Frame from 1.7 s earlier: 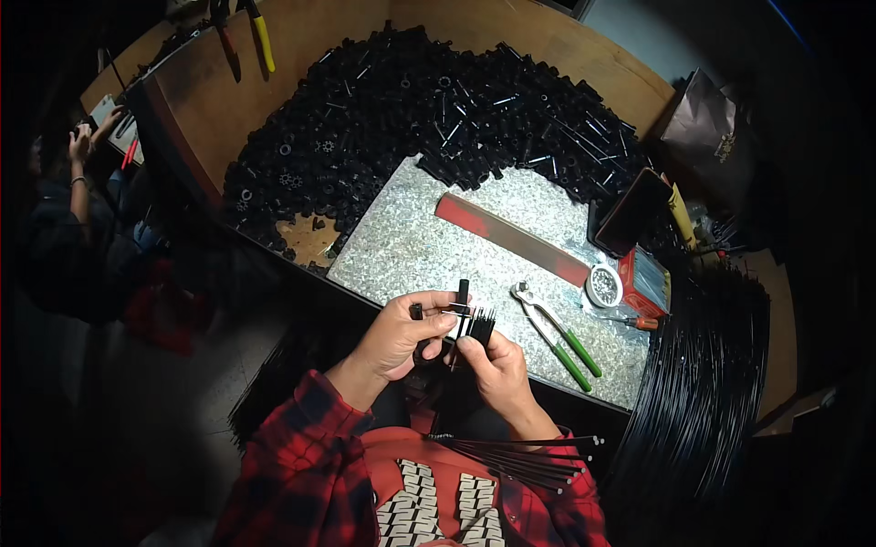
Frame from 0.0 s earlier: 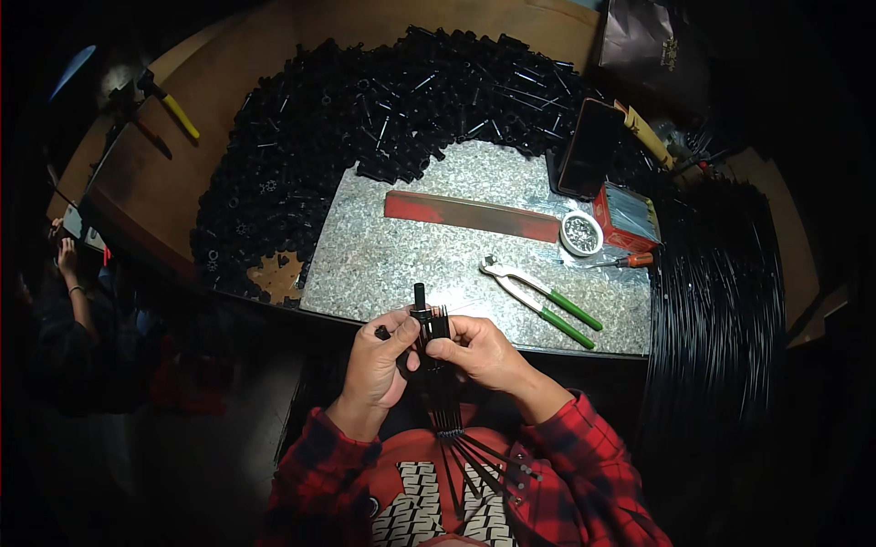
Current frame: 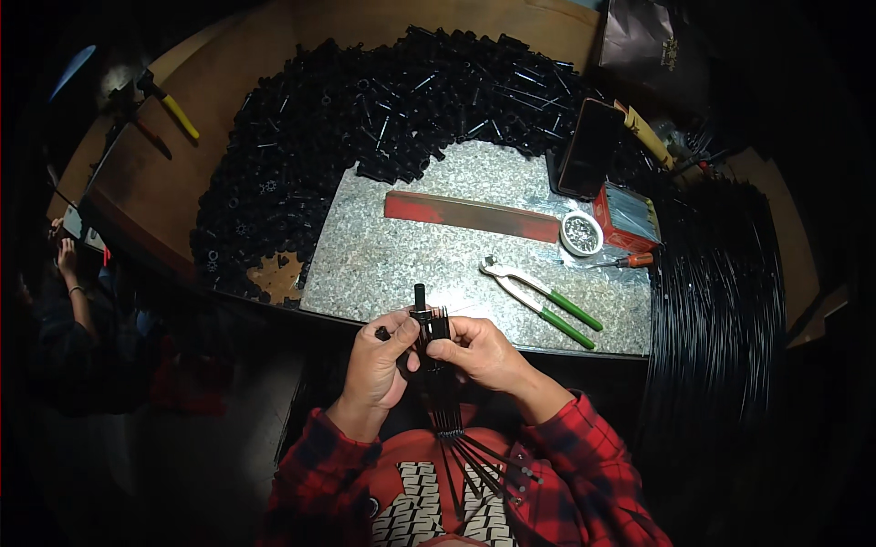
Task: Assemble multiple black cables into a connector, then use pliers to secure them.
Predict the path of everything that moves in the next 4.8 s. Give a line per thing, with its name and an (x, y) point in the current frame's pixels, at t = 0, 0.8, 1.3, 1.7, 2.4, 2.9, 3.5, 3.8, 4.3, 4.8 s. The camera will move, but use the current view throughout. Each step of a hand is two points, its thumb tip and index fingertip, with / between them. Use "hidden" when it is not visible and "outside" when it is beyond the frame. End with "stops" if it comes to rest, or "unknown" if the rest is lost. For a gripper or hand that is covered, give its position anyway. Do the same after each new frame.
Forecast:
bundle of thin black cables: (442, 386) (446, 386) (445, 386) (440, 387) (439, 386) (441, 389) (441, 367) (446, 372) (445, 377) (436, 376)
black connector with narrow stem: (420, 308) (427, 313) (435, 316) (434, 313) (421, 319) (426, 327) (439, 317) (446, 316) (441, 319) (430, 319)
black sleeve connector with flared end: (393, 350) (398, 351) (391, 342) (364, 285) (396, 266) (417, 277) (433, 271) (438, 271) (437, 277) (429, 276)
left hand: (412, 320)/(425, 316) (414, 326)/(432, 321) (425, 327)/(437, 311) (366, 280)/(368, 247) (415, 270)/(397, 248) (401, 309)/(415, 282) (422, 315)/(456, 308) (430, 316)/(467, 322) (430, 320)/(464, 328) (418, 313)/(450, 304)
right hand: (428, 343)/(444, 356) (436, 341)/(438, 355) (443, 344)/(426, 350) (441, 342)/(430, 356) (433, 342)/(421, 357) (435, 339)/(423, 355) (491, 310)/(497, 306) (434, 280)/(431, 233) (436, 282)/(433, 243) (440, 301)/(441, 256)

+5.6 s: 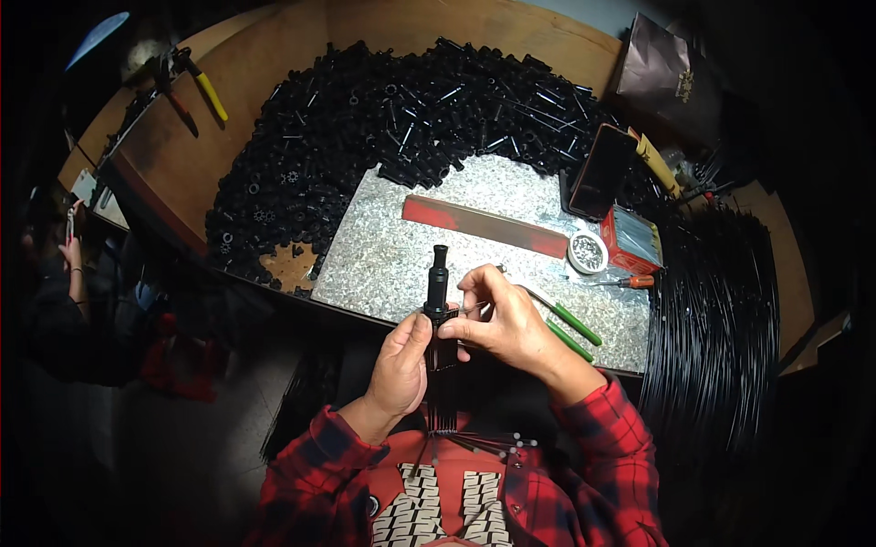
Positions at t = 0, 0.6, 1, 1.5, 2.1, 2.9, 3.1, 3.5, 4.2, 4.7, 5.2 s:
bundle of thin black cables: (441, 379) (439, 380) (439, 383) (438, 383) (422, 370) (353, 355) (355, 354) (349, 359) (349, 365) (346, 365) (335, 327)
black connector with narrow stem: (435, 321) (419, 319) (417, 325) (421, 327) hidden hidden hidden hidden hidden hidden hidden
black sleeve connector with flared end: (438, 280) (417, 277) (416, 284) (419, 288) (411, 293) (367, 281) (365, 286) (352, 288) (347, 293) (345, 304) (334, 267)
left hand: (422, 313)/(457, 308) (408, 312)/(438, 295) (406, 318)/(436, 301) (417, 322)/(442, 297) (409, 326)/(440, 292) (384, 318)/(373, 304) (382, 318)/(370, 311) (372, 321)/(366, 309) (364, 329)/(358, 301) (361, 344)/(365, 315) (356, 319)/(331, 277)
right hand: (446, 327)/(465, 299) (431, 338)/(436, 346) (433, 337)/(434, 352) (433, 338)/(436, 353) (426, 341)/(430, 350) (390, 332)/(412, 339) (388, 339)/(411, 344) (381, 341)/(408, 347) (376, 344)/(391, 348) (376, 356)/(390, 358) (365, 318)/(385, 325)

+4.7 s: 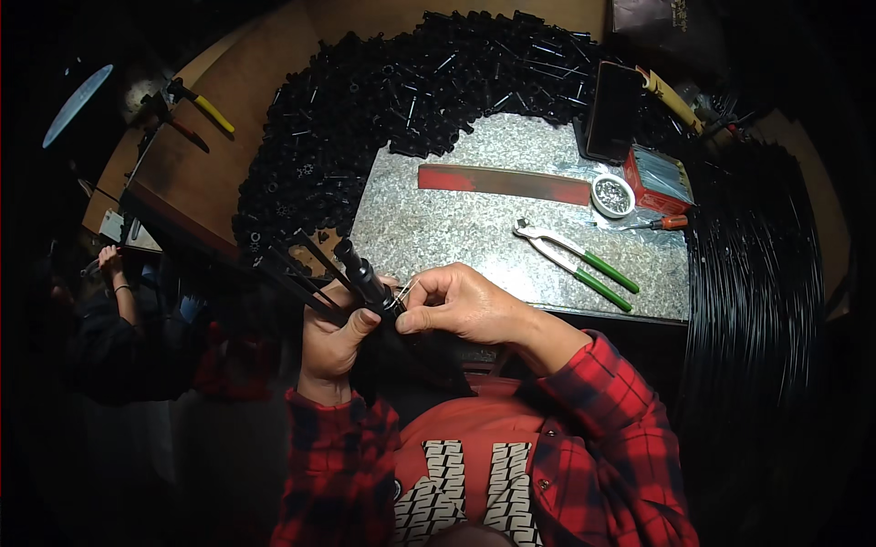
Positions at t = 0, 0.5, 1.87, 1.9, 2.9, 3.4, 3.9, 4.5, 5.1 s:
bundle of thin black cables: (370, 335) (357, 300) (330, 317) (329, 317) (315, 318) (331, 311) (354, 308) (372, 325) (388, 328)
black sleeve connector with flared end: (361, 275) (348, 243) (312, 288) (313, 288) (298, 297) (321, 284) (355, 297) (370, 315) (392, 320)
green-handled pliers: (574, 261) (574, 261) (574, 261) (574, 261) (574, 261) (574, 261) (578, 258) (517, 288) (511, 342)
left hand: (380, 311)/(384, 284) (375, 289)/(347, 253) (370, 311)/(330, 279) (370, 308)/(330, 278) (355, 306)/(335, 293) (376, 302)/(360, 283) (403, 299)/(395, 300) (430, 371)/(403, 289) (432, 377)/(437, 306)
right hand: (399, 323)/(415, 324) (386, 288)/(408, 293) (355, 320)/(384, 312) (355, 319)/(385, 312) (362, 320)/(377, 316) (425, 310)/(434, 286) (574, 281)/(594, 268) (547, 287)/(556, 262) (541, 349)/(541, 332)

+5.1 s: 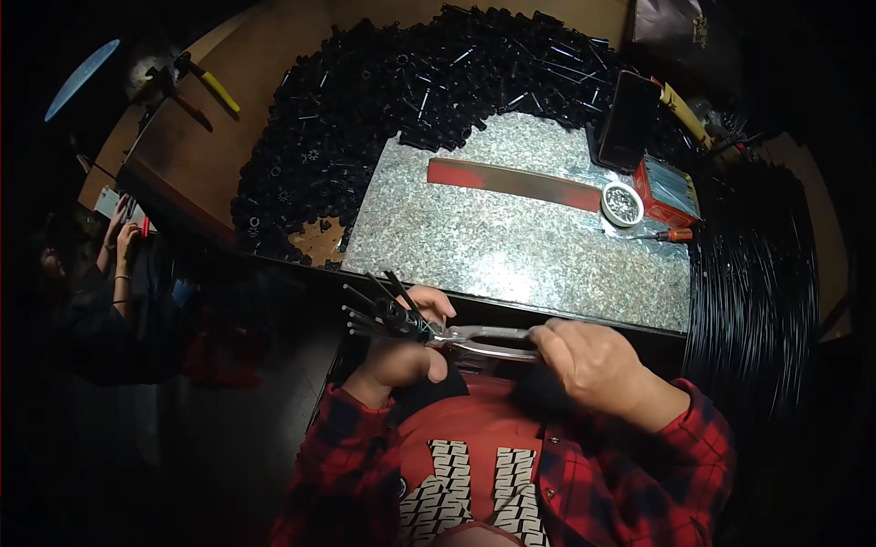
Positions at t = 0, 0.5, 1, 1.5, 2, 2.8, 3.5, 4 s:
bundle of thin black cables: (393, 324) (404, 317) (415, 307) (402, 304) (402, 315) (429, 313) (395, 294) (390, 304)
black sleeve connector with flared end: (397, 316) (407, 308) (423, 303) (410, 296) (411, 306) (441, 311) (404, 289) (398, 302)
green-handled pliers: (517, 345) (518, 344) (523, 335) (513, 336) (509, 341) (551, 341) (538, 344) (555, 302)
left hand: (437, 378)/(443, 304) (471, 351)/(451, 313) (470, 356)/(456, 312) (470, 351)/(454, 303) (469, 357)/(442, 330) (485, 378)/(455, 308) (413, 335)/(430, 302) (421, 346)/(425, 320)
right hand: (546, 354)/(548, 337) (536, 366)/(540, 351) (548, 354)/(558, 329) (527, 368)/(528, 324) (525, 370)/(536, 353) (574, 342)/(605, 334) (551, 375)/(575, 345) (576, 311)/(600, 302)

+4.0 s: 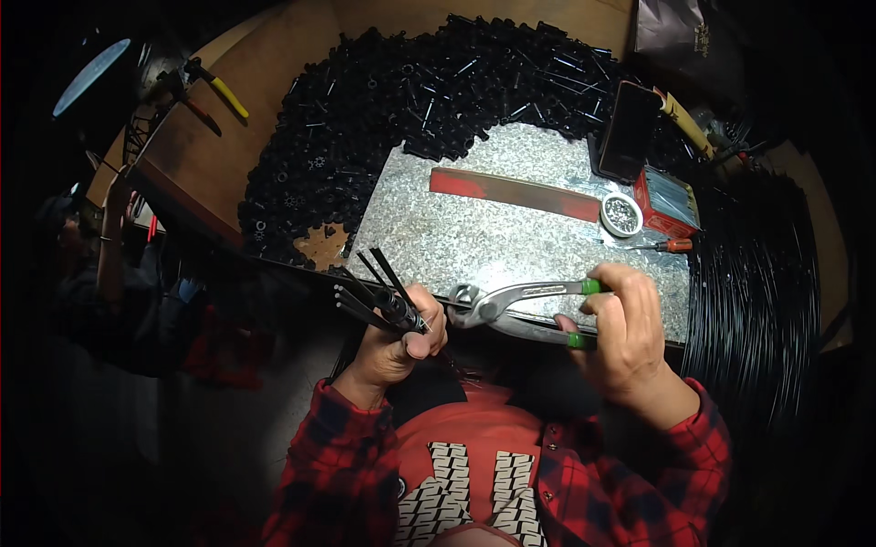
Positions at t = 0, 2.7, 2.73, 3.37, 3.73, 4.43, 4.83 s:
bundle of thin black cables: (387, 309) (426, 331) (427, 327) (428, 314) (439, 314) (410, 301) (408, 326)
black sleeve connector with flared end: (396, 308) (442, 330) (443, 326) (443, 311) (452, 313) (422, 305) (425, 330)
green-handled pliers: (547, 310) (529, 392) (528, 387) (534, 356) (525, 350) (569, 296) (610, 188)
left hand: (416, 350)/(422, 325) (464, 386)/(473, 336) (467, 381)/(474, 332) (480, 363)/(476, 321) (484, 365)/(474, 320) (465, 345)/(451, 299) (468, 376)/(449, 304)
right hand: (569, 320)/(593, 311) (543, 419)/(547, 413) (542, 419)/(548, 402) (555, 386)/(545, 341) (558, 375)/(529, 339) (581, 311)/(582, 311) (629, 215)/(636, 209)

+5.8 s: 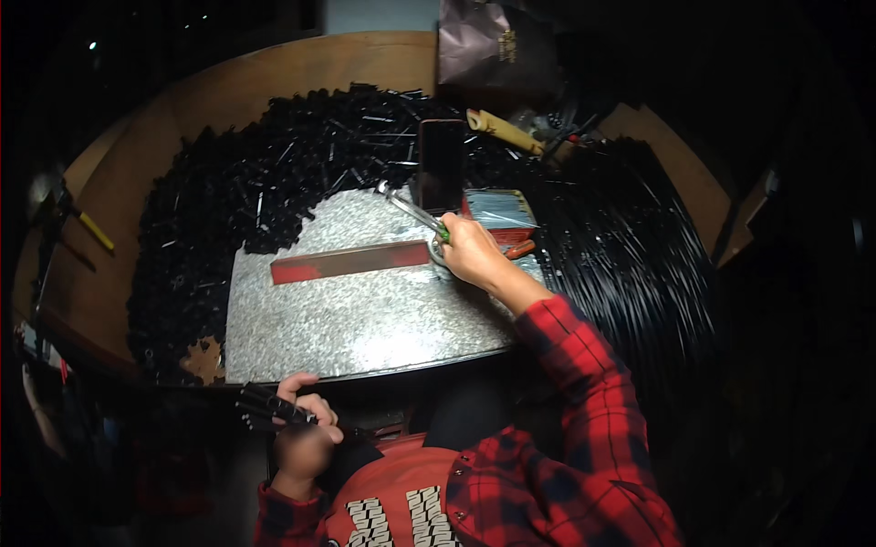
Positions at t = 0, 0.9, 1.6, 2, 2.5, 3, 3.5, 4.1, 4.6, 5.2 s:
bundle of thin black cables: (278, 416) (323, 405) (317, 406) (273, 409) (275, 410) (285, 406) (295, 403) (279, 417) (270, 426) (260, 418)
black sleeve connector with flared end: (289, 413) (334, 393) (325, 399) (282, 407) (284, 407) (294, 403) (304, 402) (291, 411) (281, 420) (275, 416)
green-handled pliers: (424, 219) (373, 378) (374, 396) (347, 366) (377, 404) (379, 403) (385, 400) (377, 411) stops
left hand: (346, 430)/(311, 376) (374, 432)/(349, 383) (369, 431)/(334, 374) (321, 444)/(314, 376) (331, 436)/(322, 393) (343, 425)/(325, 390) (353, 424)/(334, 391) (347, 432)/(329, 396) (329, 455)/(324, 400) (312, 427)/(309, 392)
right hand: (443, 242)/(445, 236) (349, 409)/(343, 402) (345, 420)/(340, 403) (361, 423)/(355, 385) (417, 397)/(365, 376) (410, 401)/(364, 373) (420, 391)/(372, 369) (417, 404)/(365, 376) (422, 413)/(368, 391) (404, 429)/(359, 386)

